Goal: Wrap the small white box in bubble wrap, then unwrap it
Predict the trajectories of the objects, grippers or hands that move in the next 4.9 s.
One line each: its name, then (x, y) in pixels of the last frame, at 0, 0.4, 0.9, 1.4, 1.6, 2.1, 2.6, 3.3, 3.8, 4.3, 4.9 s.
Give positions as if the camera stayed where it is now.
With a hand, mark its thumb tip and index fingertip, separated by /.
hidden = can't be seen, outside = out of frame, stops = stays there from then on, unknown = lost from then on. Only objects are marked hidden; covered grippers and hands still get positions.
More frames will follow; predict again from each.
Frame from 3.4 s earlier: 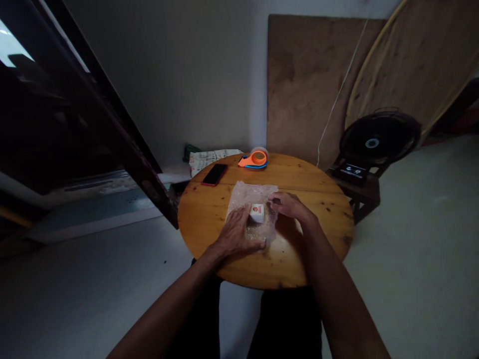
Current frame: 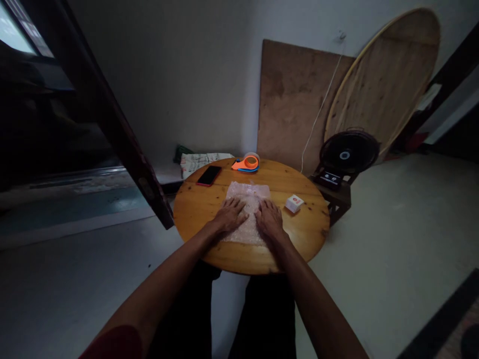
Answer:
left hand: (248, 215)/(247, 204) (247, 214)/(245, 205) (246, 209)/(243, 199) (239, 204)/(239, 200) (237, 202)/(237, 199) (237, 204)/(237, 196) (237, 204)/(236, 195) (238, 203)/(235, 195) (237, 203)/(234, 195) (235, 202)/(233, 193) (265, 229)/(261, 209)
right hand: (258, 210)/(260, 202) (258, 207)/(261, 204) (258, 205)/(261, 197) (261, 204)/(264, 196) (262, 204)/(264, 196) stops

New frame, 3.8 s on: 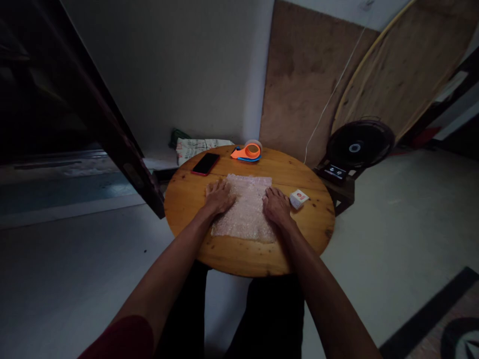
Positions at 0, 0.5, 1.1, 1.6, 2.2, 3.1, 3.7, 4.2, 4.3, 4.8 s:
small white box: (298, 199) (298, 199) (298, 199) (298, 199) (295, 198) (261, 201) (256, 199) (253, 203) (250, 201) (247, 202)
left hand: (235, 195)/(232, 186) (234, 195)/(232, 184) (264, 227)/(262, 204) (265, 231)/(261, 205) (265, 230)/(261, 206) (265, 231)/(263, 201) (249, 208)/(252, 198) (246, 223)/(242, 195) stops
right hand: (265, 197)/(266, 190) (266, 197)/(267, 190) (266, 196)/(266, 190) (274, 195)/(272, 188) (293, 201)/(301, 193) (262, 201)/(256, 191) (259, 204)/(256, 193) (255, 209)/(254, 198) (253, 208)/(252, 196) (251, 210)/(250, 200)

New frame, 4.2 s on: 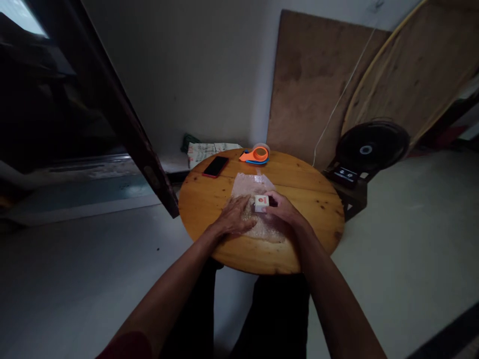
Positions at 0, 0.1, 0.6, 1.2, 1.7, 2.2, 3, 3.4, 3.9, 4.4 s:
bubble wrap sheet: (256, 208) (256, 207) (254, 209) (255, 209) (255, 209) (256, 207) (258, 194) stops
left hand: (254, 222)/(250, 196) (254, 222)/(250, 194) (254, 223)/(250, 195) (254, 223)/(251, 196) (245, 225)/(248, 210) (246, 233)/(247, 235) (249, 194)/(251, 195) (257, 199)/(252, 199) (257, 200)/(252, 201) (256, 201)/(254, 197)
right hand: (263, 209)/(261, 198) (261, 209)/(260, 197) (259, 210)/(258, 200) (260, 211)/(257, 199) (260, 211)/(258, 199) (259, 210)/(256, 197) (265, 199)/(266, 201) stops

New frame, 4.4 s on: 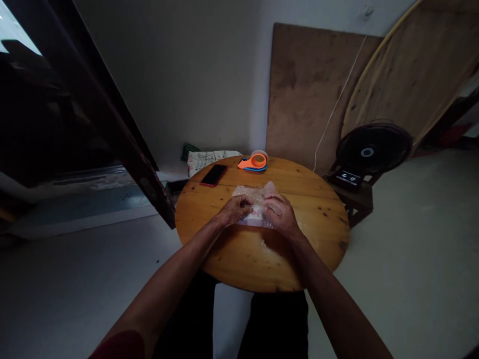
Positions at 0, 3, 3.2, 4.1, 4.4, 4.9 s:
bubble wrap sheet: (254, 205) (256, 204) (259, 205) (265, 206) (263, 206) (261, 203)
right hand: (266, 208)/(262, 206) (254, 219)/(252, 214) (254, 219)/(253, 213) (274, 205)/(273, 206) (273, 214)/(279, 208) (271, 216)/(278, 203)

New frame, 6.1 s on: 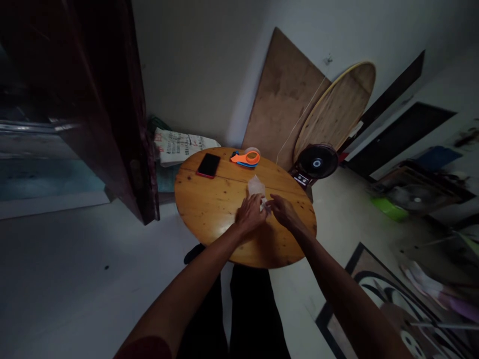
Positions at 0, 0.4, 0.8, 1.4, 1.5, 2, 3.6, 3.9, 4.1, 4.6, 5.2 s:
right hand: (273, 205)/(267, 195) (264, 215)/(258, 197) (261, 220)/(259, 200) (272, 221)/(265, 206) (281, 206)/(275, 200) (266, 187)/(265, 189) (257, 188)/(259, 192) unknown

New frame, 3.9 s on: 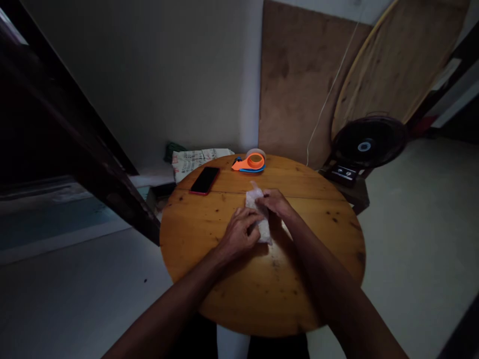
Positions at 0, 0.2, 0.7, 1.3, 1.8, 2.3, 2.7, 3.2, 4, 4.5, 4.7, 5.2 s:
bubble wrap sheet: (257, 214) (259, 215) (258, 214) (259, 212) (259, 217) (260, 231) (259, 234) stops
left hand: (255, 228)/(267, 218) (255, 228)/(266, 221) (255, 228)/(264, 221) (255, 229)/(265, 222) (258, 225)/(246, 203) (257, 230)/(254, 222) (255, 232)/(259, 225) (257, 244)/(260, 230) unknown

